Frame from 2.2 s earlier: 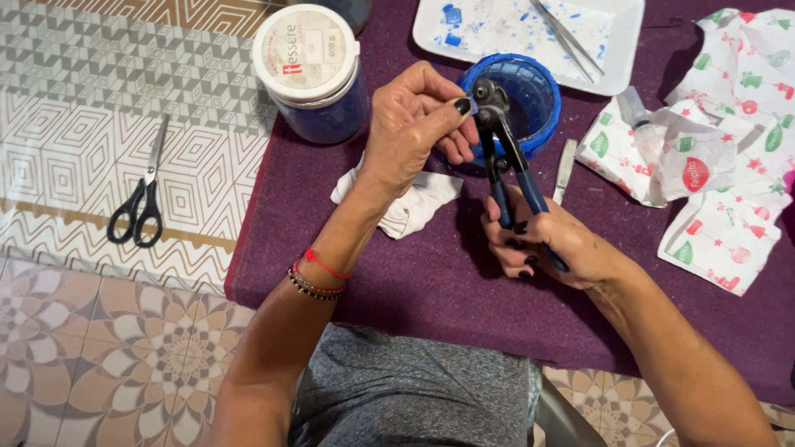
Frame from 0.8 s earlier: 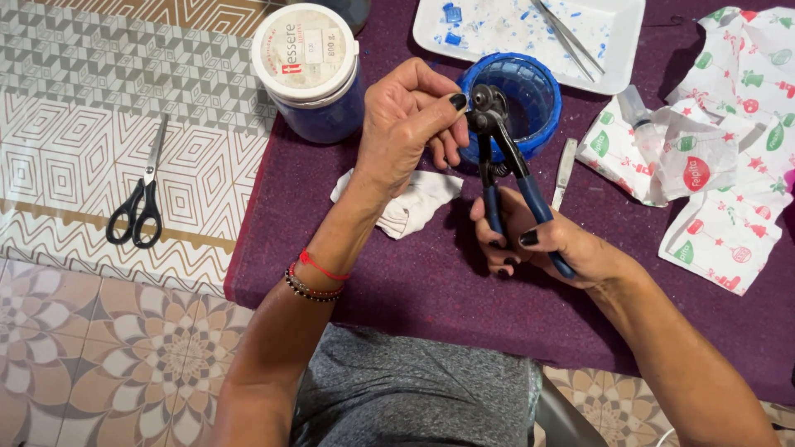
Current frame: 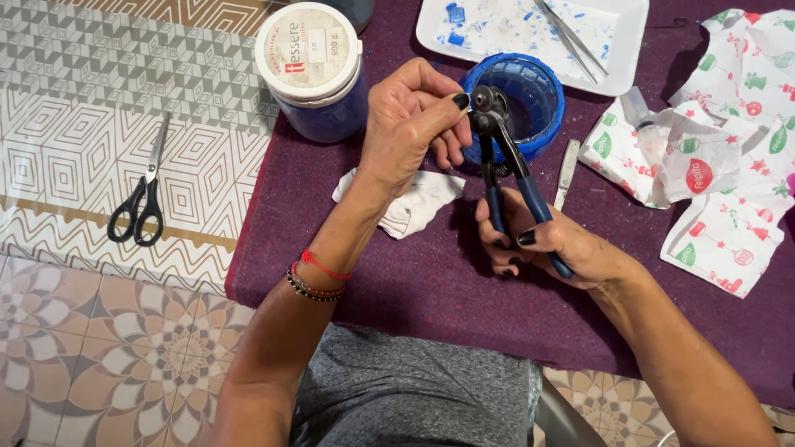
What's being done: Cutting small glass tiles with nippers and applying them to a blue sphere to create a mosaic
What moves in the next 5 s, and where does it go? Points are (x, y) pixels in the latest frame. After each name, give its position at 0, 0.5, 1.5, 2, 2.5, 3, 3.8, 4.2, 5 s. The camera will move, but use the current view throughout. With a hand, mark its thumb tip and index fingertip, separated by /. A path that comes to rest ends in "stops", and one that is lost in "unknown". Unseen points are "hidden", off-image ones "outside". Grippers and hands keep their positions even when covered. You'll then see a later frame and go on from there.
right hand: (524, 249)/(480, 218) (529, 247)/(490, 221) (528, 246)/(487, 223) (536, 233)/(489, 213) (531, 243)/(486, 218) (527, 244)/(488, 219) (525, 241)/(493, 221) (531, 243)/(486, 223) (532, 249)/(484, 223)

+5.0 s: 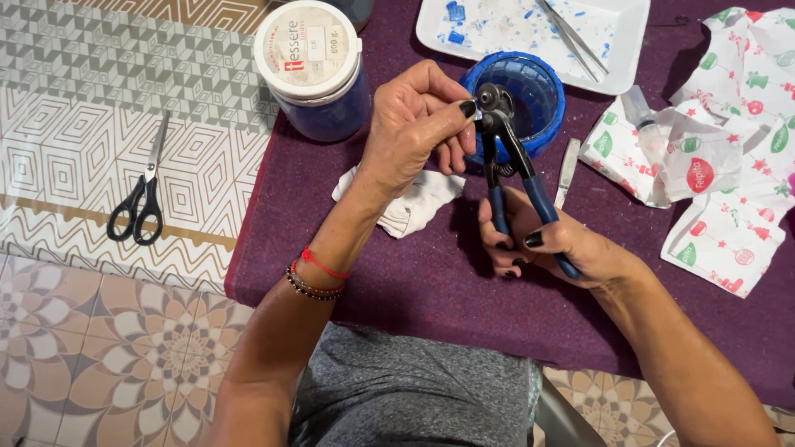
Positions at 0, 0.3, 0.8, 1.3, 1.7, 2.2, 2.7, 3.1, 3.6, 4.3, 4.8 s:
blue-handled tile nippers: (507, 161) (508, 161) (508, 161) (510, 162) (507, 158) (524, 151) (516, 157) stops
right hand: (533, 248)/(485, 222) (533, 249)/(482, 223) (530, 253)/(485, 224) (529, 252)/(489, 228) (522, 244)/(493, 224) (544, 233)/(496, 211) (537, 247)/(490, 220) (534, 250)/(484, 221) (531, 248)/(491, 222) (530, 246)/(489, 222) (535, 246)/(485, 218)

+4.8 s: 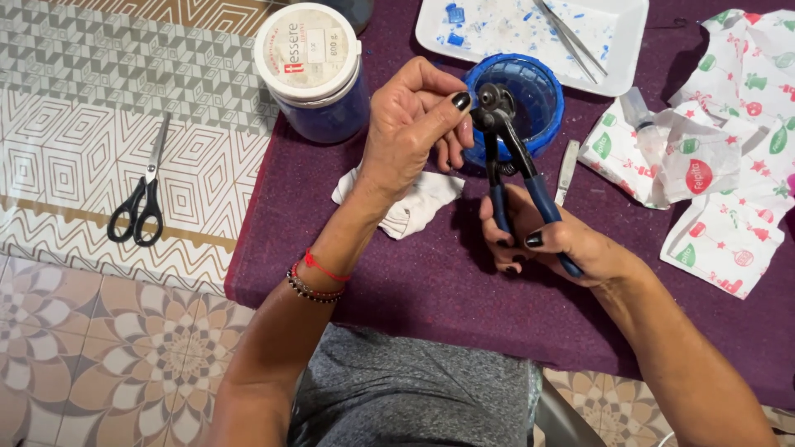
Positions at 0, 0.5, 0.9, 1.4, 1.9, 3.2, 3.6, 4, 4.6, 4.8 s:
blue-handled tile nippers: (511, 161) (508, 158) (579, 121) (532, 200) (460, 217) (474, 226) stops
small blue glass tile: (472, 101) (466, 97) (464, 86) (457, 76) (482, 90) (555, 181) (539, 186) stops
left hand: (463, 104)/(459, 95) (462, 100)/(455, 92) (445, 109)/(468, 74) (426, 86)/(455, 64) (477, 95)/(479, 80) (512, 158)/(539, 119) (502, 185)/(541, 106) (475, 168)/(526, 112) (523, 148)/(524, 101) (521, 123)/(505, 103)
right hand: (534, 247)/(484, 219) (525, 240)/(490, 219) (579, 218)/(539, 180) (570, 265)/(553, 240) (496, 270)/(497, 189) (569, 184)/(563, 180) (546, 176)/(541, 177) (585, 164)/(599, 160) (561, 185)/(583, 153) (560, 179)/(586, 154)

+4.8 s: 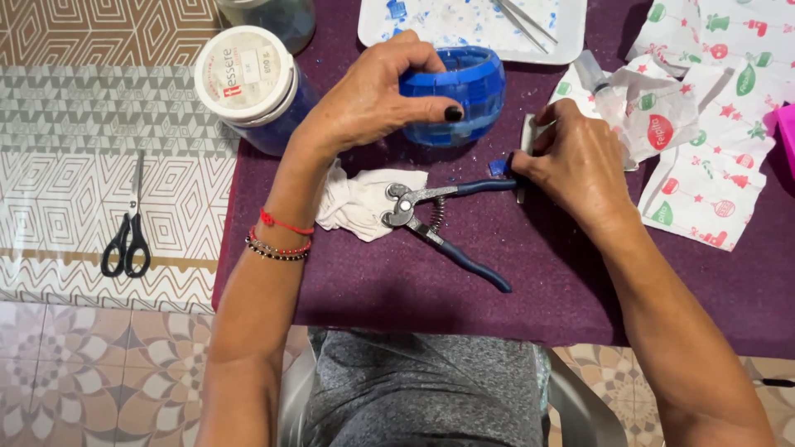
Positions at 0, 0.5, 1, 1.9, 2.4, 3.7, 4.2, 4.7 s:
round blue mosaic glass bowl: (452, 96) (461, 97) (465, 89) (470, 87) (473, 89) stops
flat silver tweezers: (525, 149) (612, 73) (588, 25) (515, 155) (492, 172) (545, 127) (538, 129) (535, 132)
left hand: (455, 108)/(438, 91) (456, 79)/(440, 80) (445, 69)/(480, 34) (498, 131)/(476, 38) (484, 121)/(475, 39) (481, 130)/(475, 48) (484, 128)/(479, 51) (481, 130)/(480, 53)
right hand: (519, 157)/(542, 127) (605, 78)/(594, 74) (563, 24)/(561, 18) (491, 140)/(506, 143) (485, 155)/(483, 164) (501, 119)/(520, 118) (497, 124)/(510, 124) (490, 121)/(502, 123)

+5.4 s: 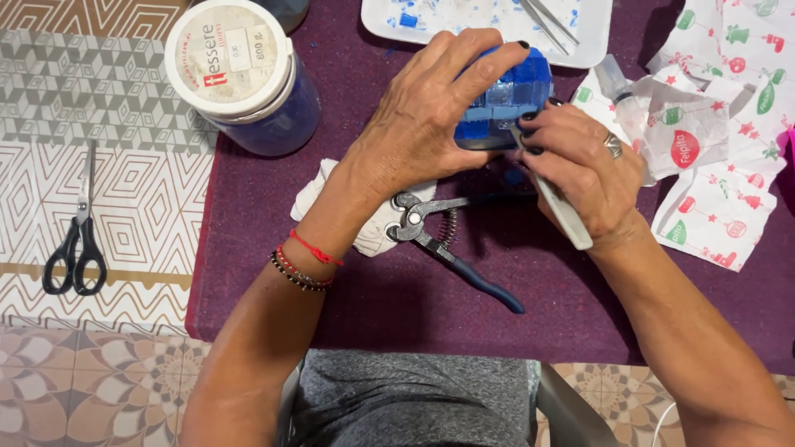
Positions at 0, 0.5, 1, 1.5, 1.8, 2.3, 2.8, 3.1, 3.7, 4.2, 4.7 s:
right hand: (524, 163)/(530, 152) (519, 160)/(516, 148) (511, 152)/(515, 143) (518, 157)/(514, 145) (522, 153)/(517, 145) (527, 158)/(527, 145) (520, 148)/(532, 156) (523, 146)/(535, 154) (518, 152)/(531, 156) (519, 153)/(533, 156) (526, 148)/(524, 152)

